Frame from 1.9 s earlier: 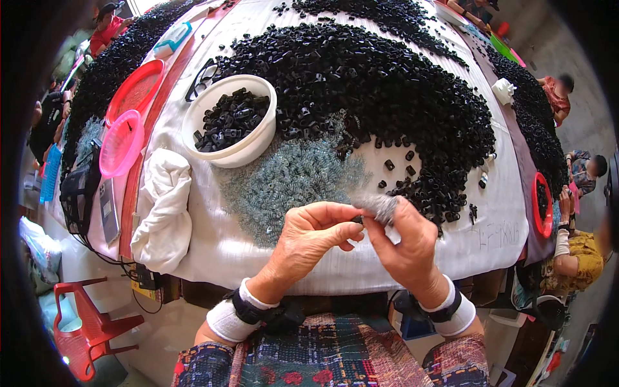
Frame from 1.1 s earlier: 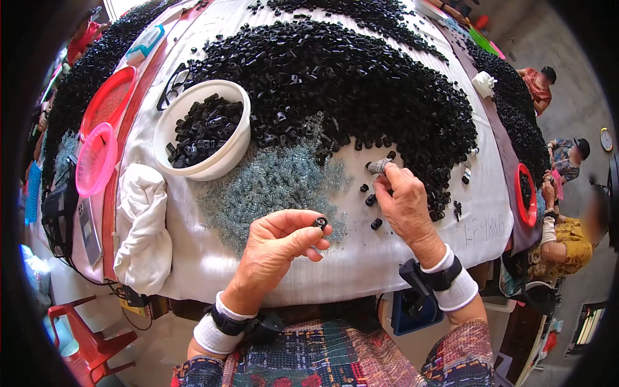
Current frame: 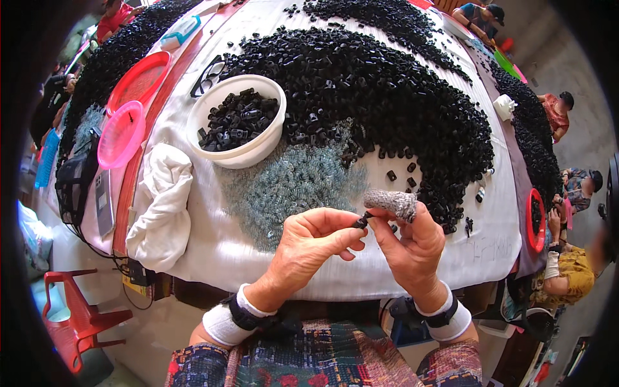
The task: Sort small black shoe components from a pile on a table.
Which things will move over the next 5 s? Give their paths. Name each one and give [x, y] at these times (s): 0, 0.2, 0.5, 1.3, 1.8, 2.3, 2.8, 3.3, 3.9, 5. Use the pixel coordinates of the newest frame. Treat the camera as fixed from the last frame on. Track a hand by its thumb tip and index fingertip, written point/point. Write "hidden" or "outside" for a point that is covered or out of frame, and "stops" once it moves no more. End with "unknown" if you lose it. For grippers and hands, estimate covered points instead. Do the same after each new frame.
small black plastic shell: [360, 224] [357, 226] [357, 226] [355, 226] [352, 219] [354, 233] [357, 233] [353, 243] [360, 238] hidden
left hand: [355, 233]/[359, 222] [356, 233]/[358, 222] [356, 233]/[357, 224] [356, 231]/[356, 224] [348, 224]/[350, 222] [348, 231]/[351, 233] [352, 230]/[354, 233] [349, 231]/[350, 235] [355, 239]/[358, 241] [248, 135]/[263, 128]
right hand: [372, 220]/[378, 196] [371, 222]/[377, 204] [369, 222]/[375, 207] [368, 224]/[372, 210] [349, 242]/[363, 207] [345, 243]/[358, 221] [349, 239]/[362, 222] [350, 244]/[362, 234] [350, 247]/[366, 235] [387, 184]/[391, 165]

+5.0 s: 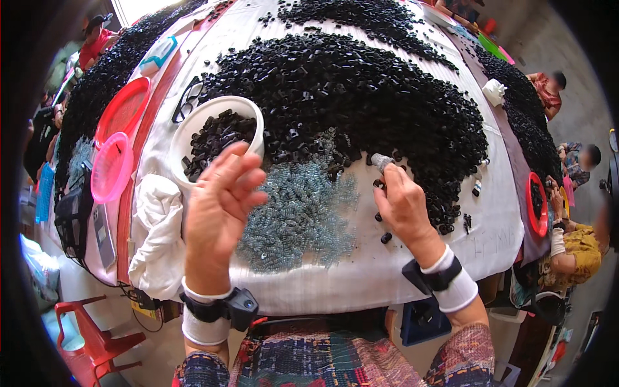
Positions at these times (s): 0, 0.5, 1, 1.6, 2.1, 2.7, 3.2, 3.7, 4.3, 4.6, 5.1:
small black plastic shell: hidden [331, 235] [319, 237] [343, 244] [354, 253] [342, 243] [337, 243] [335, 244] [338, 240] [345, 241] [351, 249]
left hand: [230, 161]/[244, 150] [324, 237]/[326, 227] [309, 241]/[314, 231] [341, 252]/[341, 240] [353, 261]/[353, 249] [335, 250]/[340, 239] [330, 250]/[335, 238] [327, 251]/[332, 239] [331, 247]/[334, 236] [342, 250]/[343, 239] [352, 257]/[349, 242]
right hand: [379, 190]/[381, 170] [377, 222]/[377, 196] [369, 230]/[363, 223] [380, 241]/[376, 223] [369, 259]/[368, 243] [413, 224]/[412, 209] [398, 216]/[393, 206] [407, 195]/[403, 185] [390, 199]/[386, 187] [387, 208]/[383, 191] [371, 244]/[371, 230]

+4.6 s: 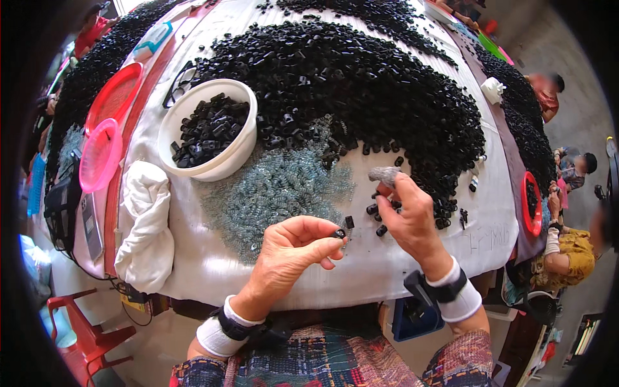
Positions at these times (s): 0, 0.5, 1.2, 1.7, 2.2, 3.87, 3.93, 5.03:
small black plastic shell: [339, 233] [345, 241] [341, 241] [338, 237] [339, 235] [342, 246] stops
left hand: [336, 242]/[337, 230] [346, 250]/[343, 234] [343, 249]/[339, 236] [341, 246]/[337, 234] [337, 241]/[338, 234] [340, 250]/[341, 248] [341, 251]/[342, 250] [343, 259]/[344, 251]
right hand: [383, 199]/[379, 182] [368, 237]/[368, 222] [360, 242]/[358, 230] [355, 243]/[351, 226] [350, 241]/[350, 223] [337, 255]/[347, 246] [336, 256]/[347, 246] [349, 247]/[341, 233]

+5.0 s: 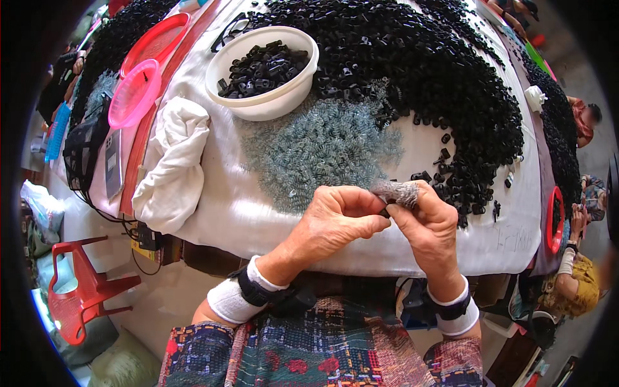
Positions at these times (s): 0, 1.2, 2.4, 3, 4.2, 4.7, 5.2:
left hand: [384, 221]/[385, 214] [380, 207]/[380, 204] [383, 212]/[382, 212] [392, 218]/[391, 224] [357, 163]/[360, 159] [354, 174]/[360, 171] [358, 183]/[366, 181]
right hand: [391, 210]/[387, 192] [384, 214]/[395, 185] [374, 220]/[393, 198] [383, 228]/[403, 221] [413, 193]/[422, 173] [458, 174]/[463, 159] [445, 164]/[442, 148]

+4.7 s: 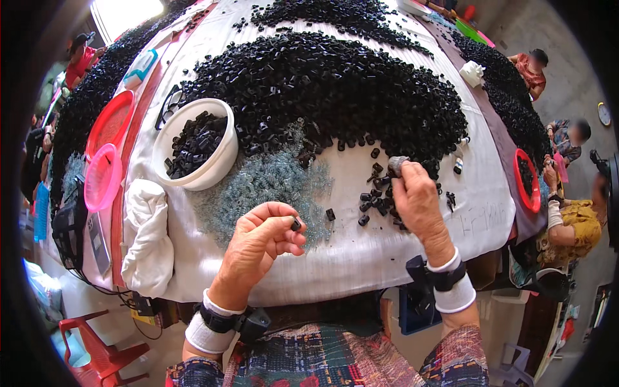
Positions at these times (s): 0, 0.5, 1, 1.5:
left hand: [286, 217]/[292, 212] [292, 224]/[301, 219] [297, 226]/[305, 219] [290, 228]/[299, 219]
right hand: [397, 181]/[398, 166] [382, 176]/[374, 163] [365, 184]/[354, 165] [421, 177]/[417, 158]

